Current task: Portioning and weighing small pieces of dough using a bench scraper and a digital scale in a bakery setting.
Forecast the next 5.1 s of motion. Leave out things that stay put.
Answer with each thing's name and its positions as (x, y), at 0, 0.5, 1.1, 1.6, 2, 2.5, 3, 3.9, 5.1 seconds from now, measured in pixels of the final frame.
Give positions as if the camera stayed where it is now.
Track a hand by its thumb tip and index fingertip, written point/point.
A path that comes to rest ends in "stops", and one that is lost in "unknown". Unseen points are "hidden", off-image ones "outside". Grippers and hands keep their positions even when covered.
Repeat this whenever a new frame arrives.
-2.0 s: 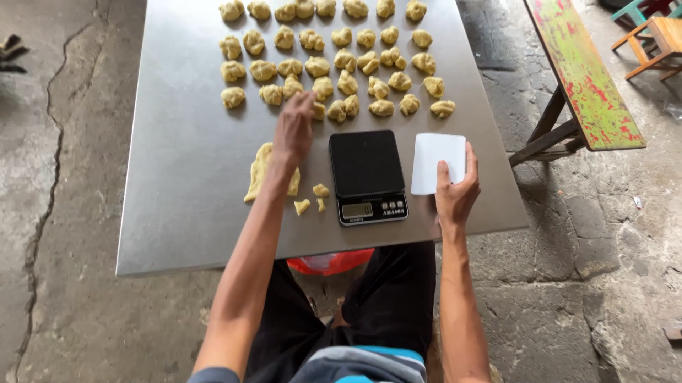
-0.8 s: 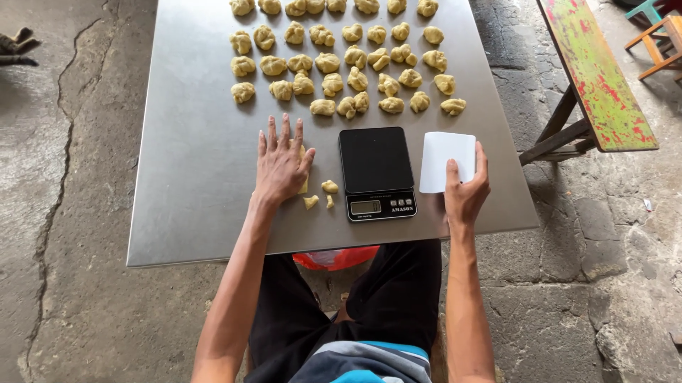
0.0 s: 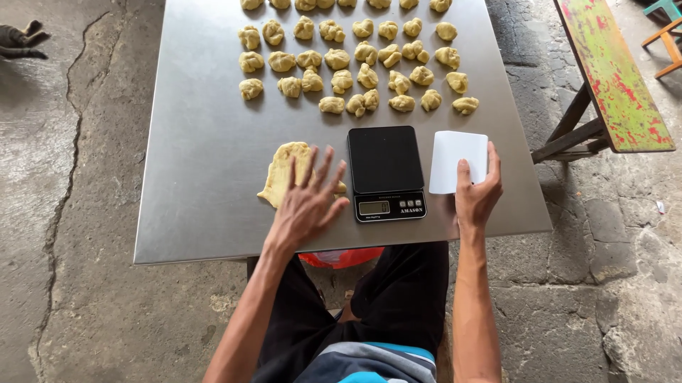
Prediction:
white plastic bench scraper: (458, 162) (458, 164) (458, 163) (458, 165) (457, 165) (456, 163) (457, 163) (324, 178) (294, 111)
small lump of dough scraps: (340, 190) (337, 203) (314, 218) (298, 229) (290, 232) (390, 200) (377, 166) stops
left hand: (351, 199)/(346, 164) (350, 243)/(344, 207) (347, 205)/(345, 186) (307, 238)/(308, 229) (300, 241)/(299, 231) (388, 206)/(390, 194) (302, 163)/(295, 139) (303, 180)/(298, 150) (301, 183)/(298, 155)
right hand: (467, 158)/(489, 145) (466, 162)/(489, 148) (466, 161)/(488, 147) (467, 162)/(488, 148) (467, 162)/(489, 149) (465, 160)/(486, 147) (465, 161)/(488, 148) (323, 186)/(338, 146) (299, 127)/(297, 87)

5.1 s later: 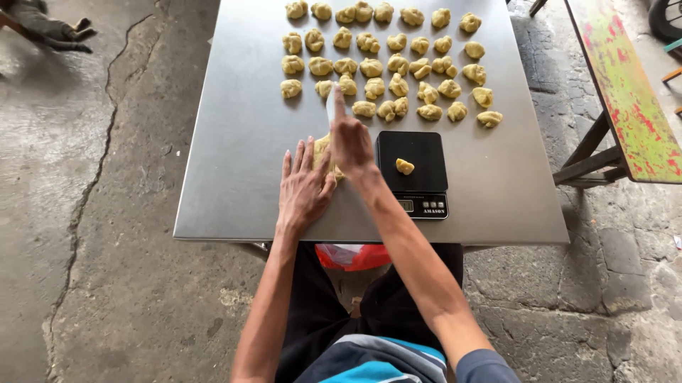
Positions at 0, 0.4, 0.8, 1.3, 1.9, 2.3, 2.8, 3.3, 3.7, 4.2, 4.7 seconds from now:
white plastic bench scraper: (332, 110) (484, 136) (519, 163) (510, 162) (507, 163) (504, 164) (501, 164) (500, 164) stops
strip of dough: hidden (341, 149) (341, 149) (343, 148) (350, 157) (349, 169) (341, 174) (347, 183) (356, 169) (353, 163) (382, 139)
left hand: (332, 176)/(331, 150) (339, 175)/(334, 146) (361, 181)/(345, 155) (358, 184)/(348, 149) (359, 178)/(354, 145) (354, 186)/(343, 157) (338, 206)/(326, 195) (350, 226)/(347, 226) (365, 184)/(365, 182) (354, 181)/(352, 165) (380, 146)/(379, 127)
right hand: (335, 125)/(338, 87) (479, 137)/(526, 115) (520, 165)/(560, 161) (517, 167)/(549, 159) (512, 164)/(544, 156) (510, 165)/(542, 156) (509, 164)/(537, 155) (507, 164)/(536, 155) (506, 165)/(535, 154) stops

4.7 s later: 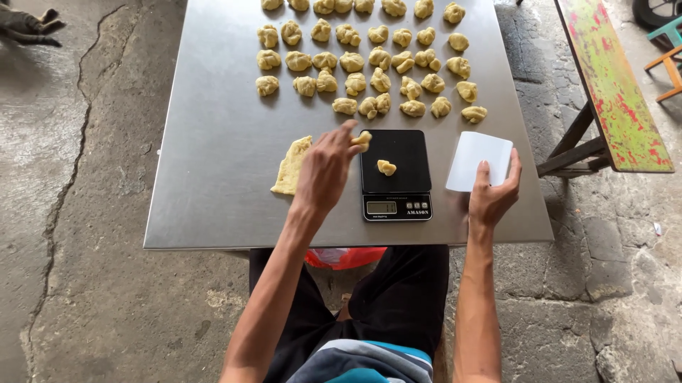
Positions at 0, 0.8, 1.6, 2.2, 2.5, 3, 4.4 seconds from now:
small lump of dough scraps: (386, 167) (386, 167) (389, 169) (334, 155) stops
strip of dough: (361, 139) (387, 151) (387, 151) (387, 151) (387, 151) (387, 151) (341, 197)
left hand: (360, 148)/(357, 128) (344, 144)/(353, 130) (391, 172)/(386, 161) (331, 156)/(336, 148) (331, 158)/(339, 151) (331, 159)/(340, 150) (342, 208)/(340, 185)

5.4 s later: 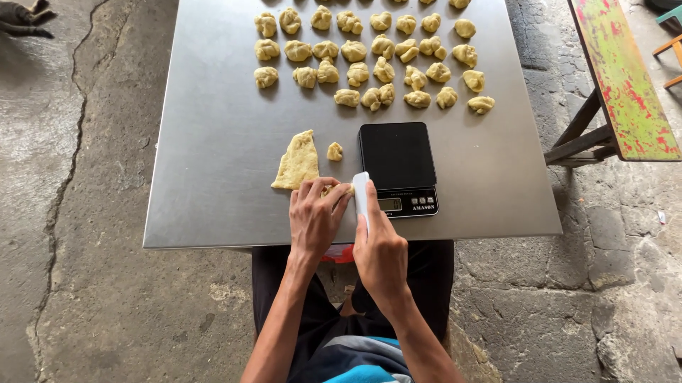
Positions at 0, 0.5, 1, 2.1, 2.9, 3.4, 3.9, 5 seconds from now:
white plastic bench scraper: (361, 198) (371, 152) (496, 161) (479, 163) stops
small lump of dough scraps: (335, 152) (335, 152) (335, 152) (340, 147) (343, 155) stops
strip of dough: (339, 191) (336, 190) (394, 153) stops
left hand: (347, 194)/(348, 189) (342, 195)/(346, 190) (384, 163)/(406, 141) (344, 158)/(340, 150) (354, 152)/(343, 151) (341, 155)/(348, 147) (346, 157)/(351, 154) (339, 156)/(342, 153)
right hand: (359, 215)/(365, 181) (369, 161)/(391, 123) (505, 167)/(537, 159) (487, 166)/(513, 154) stops

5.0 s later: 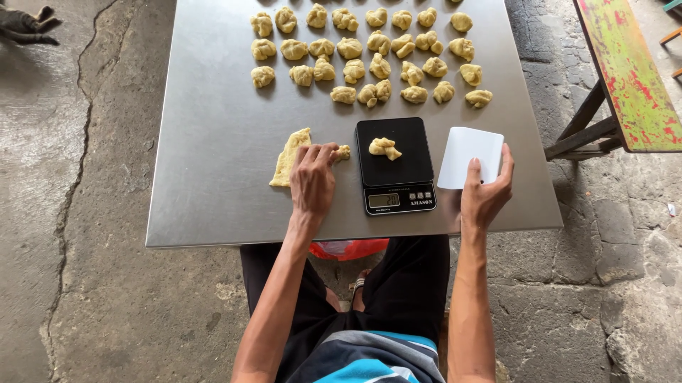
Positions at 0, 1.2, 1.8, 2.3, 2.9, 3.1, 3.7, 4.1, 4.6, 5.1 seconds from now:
white plastic bench scraper: (470, 159) (469, 158) (470, 159) (470, 159) (469, 158) (469, 158) (469, 159) (469, 157) (490, 153) (332, 159)
left hand: (334, 153)/(337, 150) (340, 151)/(330, 163) (331, 150)/(328, 158) (323, 152)/(328, 151) (342, 151)/(329, 163) (341, 158)/(337, 160) (331, 152)/(328, 143) (338, 153)/(331, 164) (335, 155)/(335, 157) (327, 168)/(329, 167)
right hand: (479, 160)/(504, 147) (478, 161)/(503, 147) (479, 160)/(503, 147) (480, 161)/(504, 147) (479, 160)/(503, 147) (478, 161)/(503, 147) (478, 161)/(503, 147) (479, 161)/(503, 147) (498, 161)/(533, 150) (342, 177)/(337, 148)

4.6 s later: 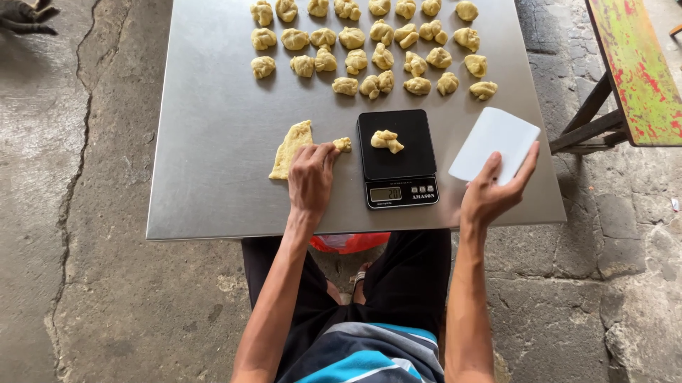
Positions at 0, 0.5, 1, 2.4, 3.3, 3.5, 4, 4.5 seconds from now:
white plastic bench scraper: (493, 147) (333, 152) (326, 131) (477, 144) (472, 146) stops
tiny dough bit: hidden hidden (324, 162) (377, 159) (381, 163) (381, 163) (381, 163) hidden
left hand: (336, 148)/(336, 150) (327, 161)/(330, 160) (322, 164)/(326, 148) (372, 161)/(388, 142) (329, 150)/(340, 143) (328, 151)/(340, 144) (336, 152)/(347, 135) (395, 160)/(403, 141)
right hand: (501, 155)/(538, 144) (343, 170)/(338, 141) (333, 142)/(331, 110) (490, 145)/(509, 129) (486, 145)/(503, 130) stops

